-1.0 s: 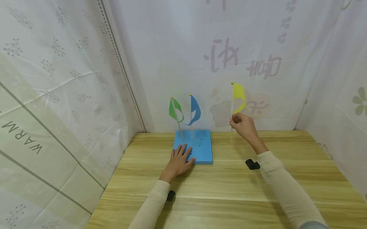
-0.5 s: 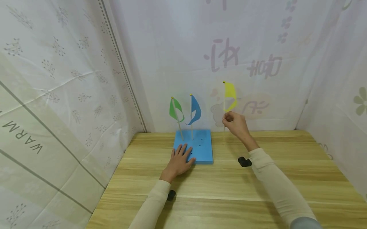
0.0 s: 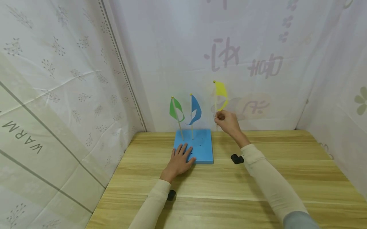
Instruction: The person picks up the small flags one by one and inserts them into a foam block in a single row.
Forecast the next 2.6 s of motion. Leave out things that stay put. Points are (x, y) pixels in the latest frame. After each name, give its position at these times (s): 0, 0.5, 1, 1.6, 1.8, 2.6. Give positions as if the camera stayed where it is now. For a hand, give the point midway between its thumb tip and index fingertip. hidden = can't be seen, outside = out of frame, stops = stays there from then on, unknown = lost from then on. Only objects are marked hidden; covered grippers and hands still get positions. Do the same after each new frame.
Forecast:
small yellow flag on a stick: (219, 100) (211, 102) (206, 105) (206, 108) (203, 111) hidden
right hand: (212, 117) (203, 119) (199, 121) (197, 124) (196, 126) unknown

